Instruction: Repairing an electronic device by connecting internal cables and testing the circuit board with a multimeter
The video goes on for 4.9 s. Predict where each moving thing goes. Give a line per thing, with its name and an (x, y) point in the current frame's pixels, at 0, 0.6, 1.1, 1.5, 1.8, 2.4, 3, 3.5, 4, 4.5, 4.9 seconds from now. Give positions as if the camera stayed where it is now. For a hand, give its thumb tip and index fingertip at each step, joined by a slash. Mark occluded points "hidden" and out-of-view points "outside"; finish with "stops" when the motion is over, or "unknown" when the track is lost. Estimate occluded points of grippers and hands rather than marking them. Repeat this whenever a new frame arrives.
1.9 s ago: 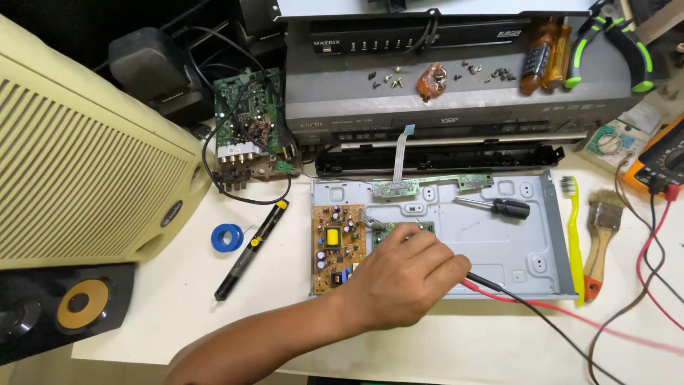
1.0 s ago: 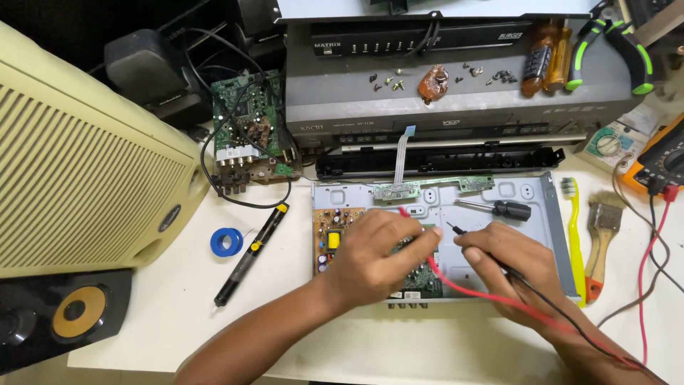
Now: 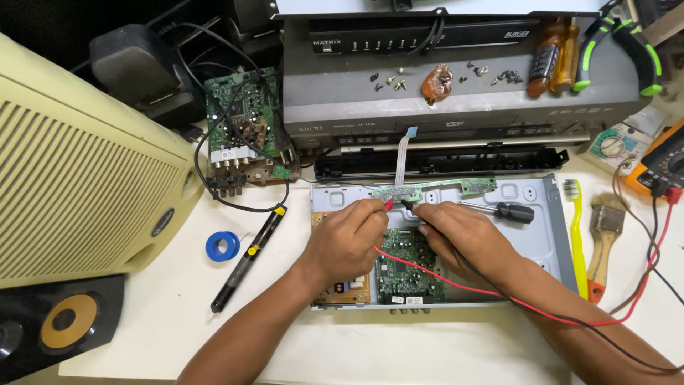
black multimeter probe: (421, 217) (416, 213) (414, 210) (414, 209) (413, 208) (410, 214) (422, 215) (426, 207) (417, 206) stops
left hand: (378, 221)/(384, 226) (378, 220)/(386, 220) (377, 219)/(388, 216) (379, 220)/(389, 216) (379, 218)/(390, 214) (388, 222)/(390, 214) (393, 221)/(389, 213) (390, 219)/(389, 206) (388, 216)/(386, 206) stops
right hand: (424, 226)/(414, 213) (421, 228)/(413, 213) (419, 225)/(413, 211) (419, 227)/(411, 212) (420, 227)/(411, 213) (423, 232)/(410, 216) (424, 224)/(411, 210) (429, 211)/(416, 197) (423, 216)/(408, 201) stops

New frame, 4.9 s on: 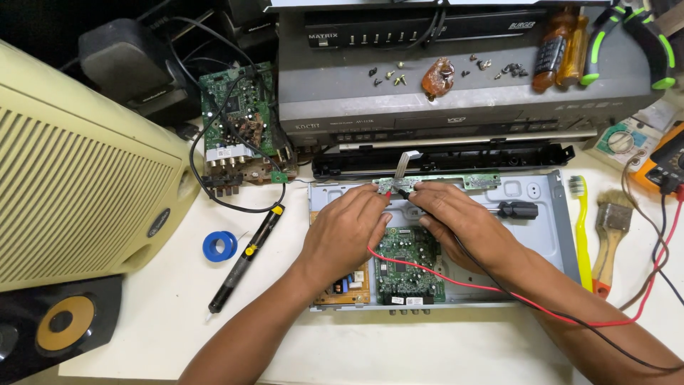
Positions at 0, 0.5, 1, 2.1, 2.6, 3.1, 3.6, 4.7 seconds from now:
right hand: (423, 217)/(408, 200) (423, 216)/(409, 200) (423, 216)/(409, 200) (424, 217)/(411, 200) (424, 215)/(411, 200) (424, 216)/(412, 200) (424, 216)/(412, 200) (427, 221)/(423, 218)

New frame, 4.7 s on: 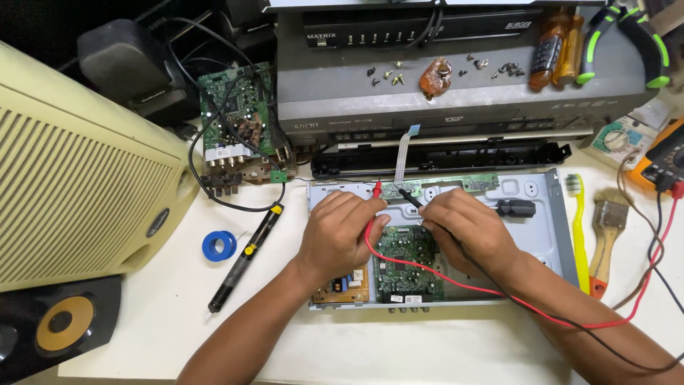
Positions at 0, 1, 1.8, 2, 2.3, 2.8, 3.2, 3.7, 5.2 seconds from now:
red multimeter probe: (375, 197) (407, 202) (418, 234) (463, 209) (465, 213) (432, 210) (421, 207) (417, 209) (413, 208)
black multimeter probe: (417, 205) (394, 236) (390, 246) (380, 234) (377, 232) (392, 236) (385, 218) (386, 217) (385, 209)
left hand: (387, 217)/(388, 208) (394, 257)/(415, 184) (389, 239)/(423, 212) (373, 218)/(407, 205) (377, 213)/(364, 178) (398, 233)/(404, 212) (388, 219)/(397, 210) (391, 220)/(397, 215) (379, 215)/(390, 212)
right hand: (425, 219)/(421, 217) (418, 255)/(413, 268) (445, 213)/(426, 195) (465, 191)/(458, 180) (457, 208)/(452, 199) (429, 220)/(419, 210) (423, 220)/(413, 206) (419, 225)/(409, 209) (417, 225)/(407, 209)

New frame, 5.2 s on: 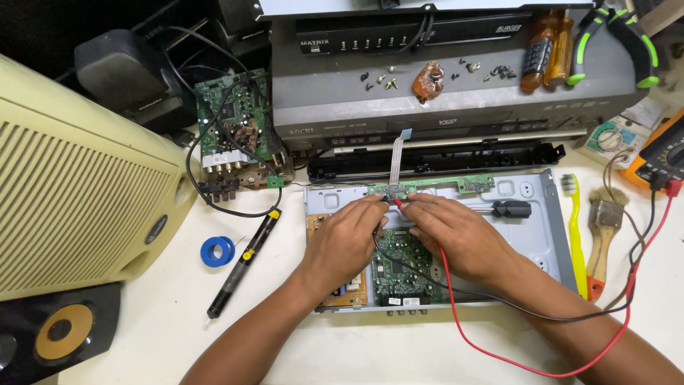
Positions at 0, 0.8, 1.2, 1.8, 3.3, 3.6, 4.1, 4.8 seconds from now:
red multimeter probe: (409, 211) (408, 210) (433, 217) (431, 211) (412, 237) (414, 242) (404, 234) (420, 203)
left hand: (375, 218)/(387, 215) (374, 215)/(388, 208) (376, 215)/(388, 209) (384, 226)/(386, 221) (390, 240)/(403, 237) (396, 246)/(407, 244) (399, 249)/(410, 244) (382, 226)/(384, 205)
right hand: (414, 228)/(403, 211) (412, 225)/(404, 210) (450, 224)/(436, 213) (446, 225)/(444, 213) (432, 265)/(449, 265) (419, 256)/(429, 236) (436, 293)/(405, 241) (440, 218)/(424, 200)

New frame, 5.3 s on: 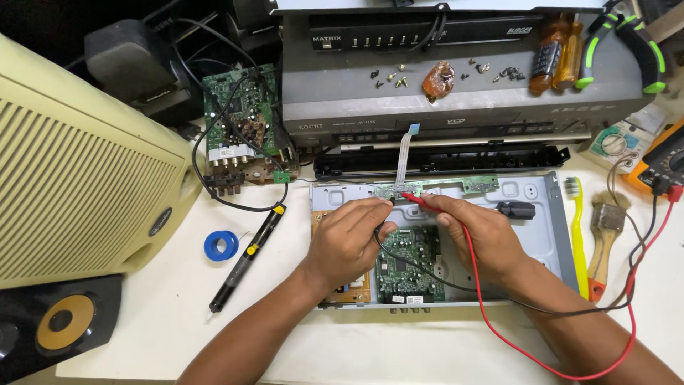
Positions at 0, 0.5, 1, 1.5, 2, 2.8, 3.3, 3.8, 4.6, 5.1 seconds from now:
black multimeter probe: (385, 212) (388, 209) (389, 205) (388, 204) (388, 200) stops
right hand: (442, 215)/(425, 202) (438, 218)/(424, 205) (434, 222)/(423, 209) (432, 222)/(421, 209) (430, 223)/(419, 208) (429, 224)/(418, 207) (425, 225)/(415, 206) (428, 222)/(417, 204) stops

